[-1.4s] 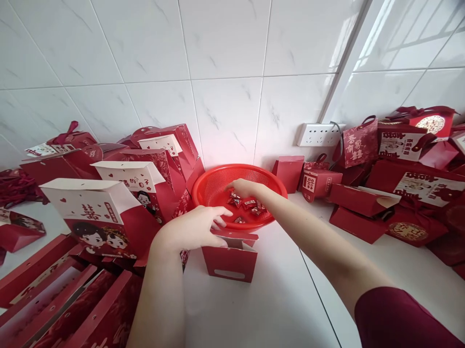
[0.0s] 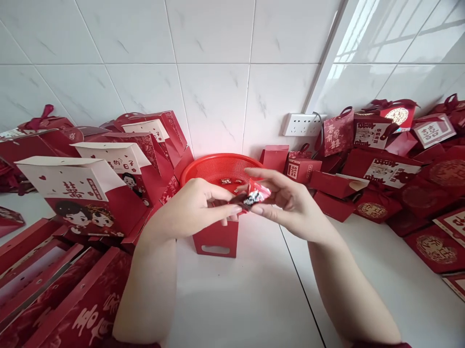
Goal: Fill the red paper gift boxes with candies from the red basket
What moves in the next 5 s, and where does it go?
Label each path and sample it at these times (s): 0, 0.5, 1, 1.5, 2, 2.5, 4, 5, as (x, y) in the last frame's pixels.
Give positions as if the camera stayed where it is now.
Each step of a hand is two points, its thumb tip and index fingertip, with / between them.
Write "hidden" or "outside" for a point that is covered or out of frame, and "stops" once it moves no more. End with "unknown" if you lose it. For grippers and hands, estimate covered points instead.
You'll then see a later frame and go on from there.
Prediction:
red and black wrapped candy: (254, 194) (244, 208) (243, 209) (244, 203) (242, 203) (242, 205) (243, 206) (250, 212)
left hand: (242, 210)/(238, 223) (244, 204)/(230, 218) (244, 206)/(233, 220) (244, 196)/(241, 209) (242, 198)/(233, 213) (245, 193)/(240, 199) (237, 199)/(238, 201) (220, 234)/(239, 208)
right hand: (253, 212)/(246, 182) (246, 212)/(240, 211) (247, 213)/(240, 202) (247, 205)/(248, 204) (245, 215)/(247, 206) (239, 213)/(240, 213) (239, 210)/(244, 214) (246, 221)/(246, 217)

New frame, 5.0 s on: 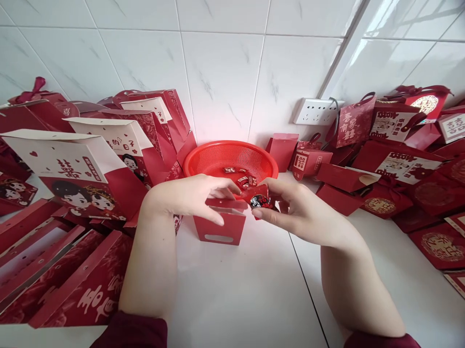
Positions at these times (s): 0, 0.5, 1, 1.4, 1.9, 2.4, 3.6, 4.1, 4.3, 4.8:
red gift box with oval window: (220, 223) (229, 220) (246, 221) (243, 224) (243, 223) (239, 218) (226, 225) stops
red and black wrapped candy: (259, 200) (276, 286) (270, 249) (260, 220) (261, 216) (250, 220) hidden hidden hidden hidden
left hand: (226, 221)/(246, 196) (234, 198)/(253, 200) (255, 209)/(269, 209) (245, 209)/(261, 216) (239, 230)/(256, 207) (241, 221)/(252, 203) (220, 213)/(230, 216) (221, 208)/(201, 214) (219, 203)/(200, 208) (222, 203)/(204, 204)
right hand: (256, 209)/(255, 205) (285, 289)/(277, 289) (275, 256)/(262, 248) (265, 234)/(260, 224) (266, 228)/(269, 228) (263, 216)/(262, 222) unknown

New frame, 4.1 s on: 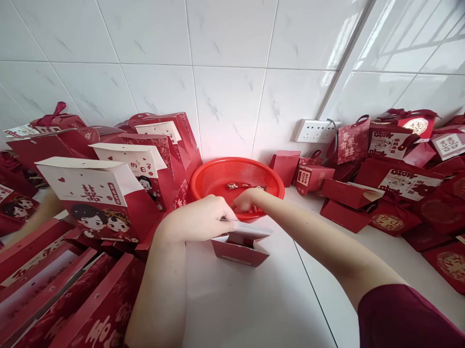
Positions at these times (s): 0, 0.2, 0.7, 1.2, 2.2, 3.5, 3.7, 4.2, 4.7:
red gift box with oval window: (241, 246) (237, 246) (240, 246) (253, 251) (265, 261) (271, 258) (277, 264) (308, 303) (298, 290)
red candy with white label: hidden hidden hidden (277, 186) (277, 201) (299, 215) (318, 255) outside hidden
left hand: (237, 229)/(217, 235) (233, 224)/(215, 229) (236, 223)/(220, 225) (248, 227)/(229, 233) (272, 195)/(268, 201) (270, 248)/(274, 235) (279, 263)/(277, 246) (292, 321)/(309, 299) (288, 312)/(298, 284)

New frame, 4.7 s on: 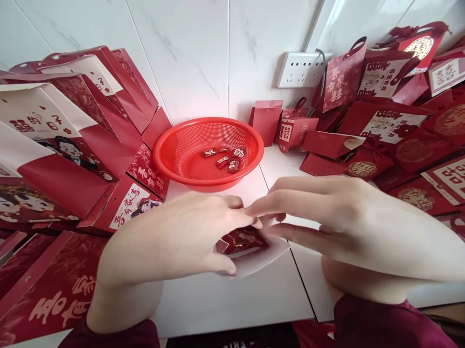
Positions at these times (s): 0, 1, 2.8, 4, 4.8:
red gift box with oval window: (251, 246) (247, 227) (213, 217) (229, 232) (216, 235)
red candy with white label: (238, 153) (238, 153) (230, 138) (285, 245) hidden
left hand: (239, 268)/(253, 240) (246, 228)/(257, 225) (215, 192)/(238, 194) (214, 226)/(230, 212) (193, 213)/(220, 199)
right hand: (276, 233)/(252, 232) (232, 142)/(225, 144) (230, 141)/(229, 141) (315, 221)/(293, 220) (218, 144)/(220, 142)

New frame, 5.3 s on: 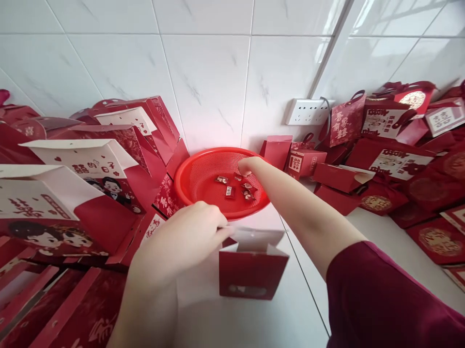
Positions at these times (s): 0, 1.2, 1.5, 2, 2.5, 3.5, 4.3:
red gift box with oval window: (251, 268) (249, 238) (248, 236) (245, 235) (246, 234) (246, 236) (247, 245)
left hand: (230, 229)/(209, 245) (245, 239)/(235, 225) (242, 225)/(238, 223) (243, 226)/(233, 230) (256, 217)/(245, 224) (240, 226)/(232, 230) (240, 238)/(242, 238)

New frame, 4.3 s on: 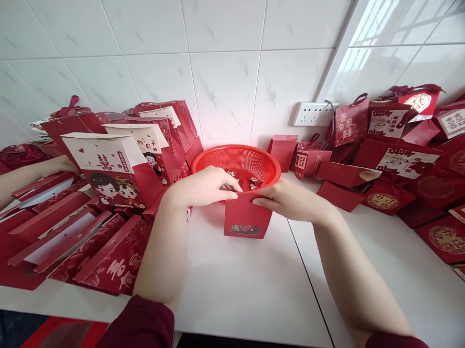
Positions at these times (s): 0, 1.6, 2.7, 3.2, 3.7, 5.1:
red gift box with oval window: (247, 216) hidden hidden (52, 169) stops
red and white cartoon couple gift box: (349, 175) (349, 175) (349, 175) (349, 175) (357, 169) (369, 153)

